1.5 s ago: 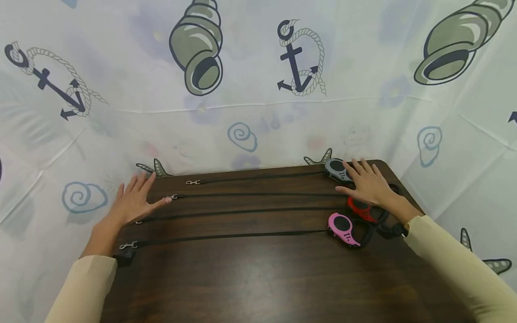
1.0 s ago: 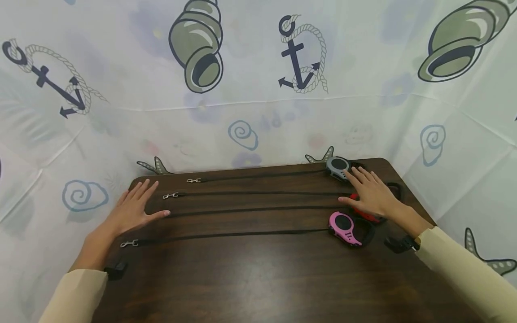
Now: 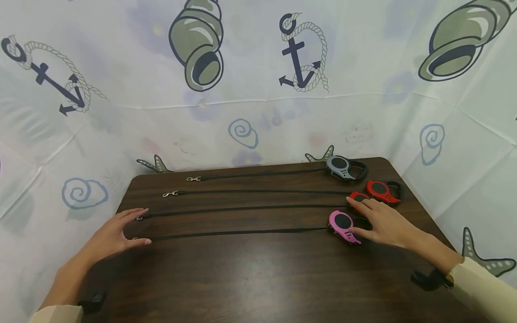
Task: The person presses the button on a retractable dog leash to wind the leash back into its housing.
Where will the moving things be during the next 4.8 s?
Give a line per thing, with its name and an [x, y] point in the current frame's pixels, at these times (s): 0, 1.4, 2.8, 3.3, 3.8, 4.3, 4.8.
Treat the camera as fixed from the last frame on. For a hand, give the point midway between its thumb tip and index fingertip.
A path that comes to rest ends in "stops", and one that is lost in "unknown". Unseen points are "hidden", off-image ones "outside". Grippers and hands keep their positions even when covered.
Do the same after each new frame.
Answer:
pink retractable dog leash: [346, 227] [347, 228] [349, 223] [354, 219] [357, 219] [359, 214] [360, 212]
left hand: [144, 226] [135, 242] [131, 240] [130, 236] [132, 231] [132, 227] [132, 225]
right hand: [342, 214] [340, 234] [342, 224] [347, 217] [356, 210] [359, 201] [361, 199]

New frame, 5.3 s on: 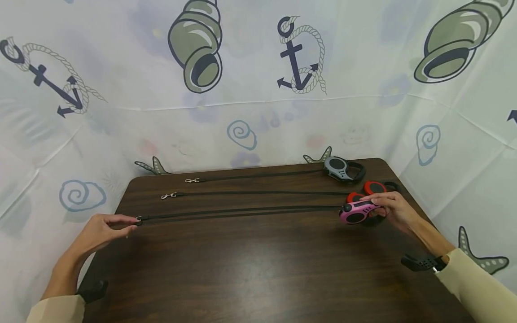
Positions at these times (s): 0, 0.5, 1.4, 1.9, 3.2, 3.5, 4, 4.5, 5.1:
pink retractable dog leash: [359, 212] [357, 211] [353, 211] [348, 209] [333, 208] [330, 208] [324, 208] [318, 208] [311, 208]
left hand: [132, 226] [132, 224] [138, 219] [145, 217] [163, 212] [168, 211] [174, 211] [180, 210] [188, 208]
right hand: [360, 199] [355, 203] [350, 201] [344, 200] [329, 198] [326, 199] [320, 199] [313, 198] [307, 198]

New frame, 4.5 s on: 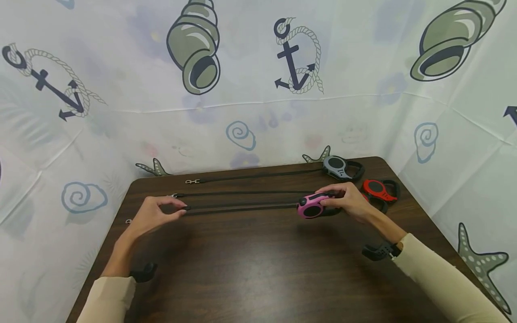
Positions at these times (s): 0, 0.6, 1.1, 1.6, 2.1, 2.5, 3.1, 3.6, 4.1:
pink retractable dog leash: [316, 206] [309, 206] [302, 207] [296, 208] [288, 207] [281, 208] [274, 208] stops
left hand: [180, 210] [188, 208] [197, 207] [204, 207] [212, 207] [221, 207] [232, 207] [237, 209] [242, 209]
right hand: [312, 197] [305, 197] [298, 197] [292, 198] [284, 199] [277, 199] [270, 200] [265, 201] [266, 200]

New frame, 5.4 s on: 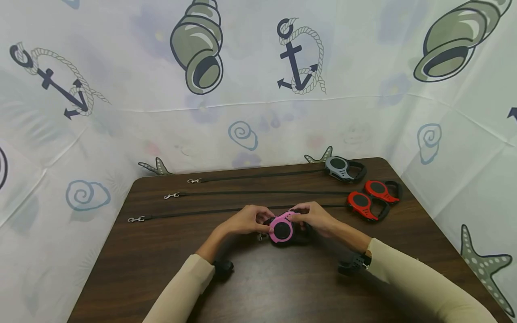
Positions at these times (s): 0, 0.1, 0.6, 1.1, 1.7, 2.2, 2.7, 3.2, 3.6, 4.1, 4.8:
left hand: [267, 224] [268, 224] [270, 227] [269, 227] [247, 218] [218, 215] [192, 215] [167, 214] [150, 214] [139, 216] [142, 217]
right hand: [282, 215] [283, 217] [287, 221] [291, 219] [306, 211] [324, 210] [336, 207] [350, 207] [355, 208] stops

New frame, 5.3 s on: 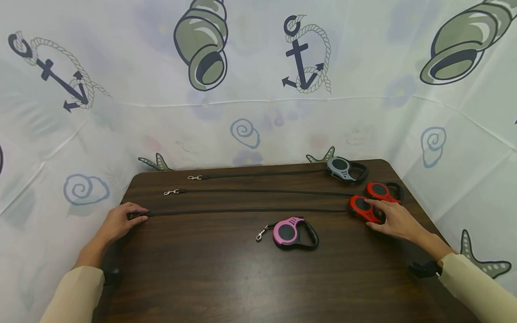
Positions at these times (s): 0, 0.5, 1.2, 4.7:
red retractable dog leash: [366, 209] [368, 210] [370, 207] [383, 200]
right hand: [359, 213] [360, 213] [363, 208] [381, 188]

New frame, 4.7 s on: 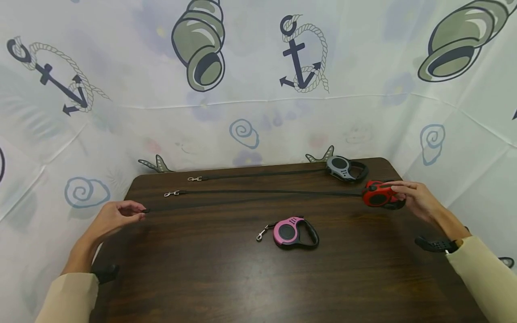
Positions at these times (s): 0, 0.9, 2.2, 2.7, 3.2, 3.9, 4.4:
red retractable dog leash: [381, 197] [373, 197] [357, 193] [348, 192] [339, 192] [330, 193] [320, 194]
left hand: [139, 213] [147, 210] [163, 203] [172, 201] [180, 202] [188, 198] [197, 197]
right hand: [380, 186] [368, 190] [351, 186] [343, 185] [335, 185] [326, 186] [316, 187]

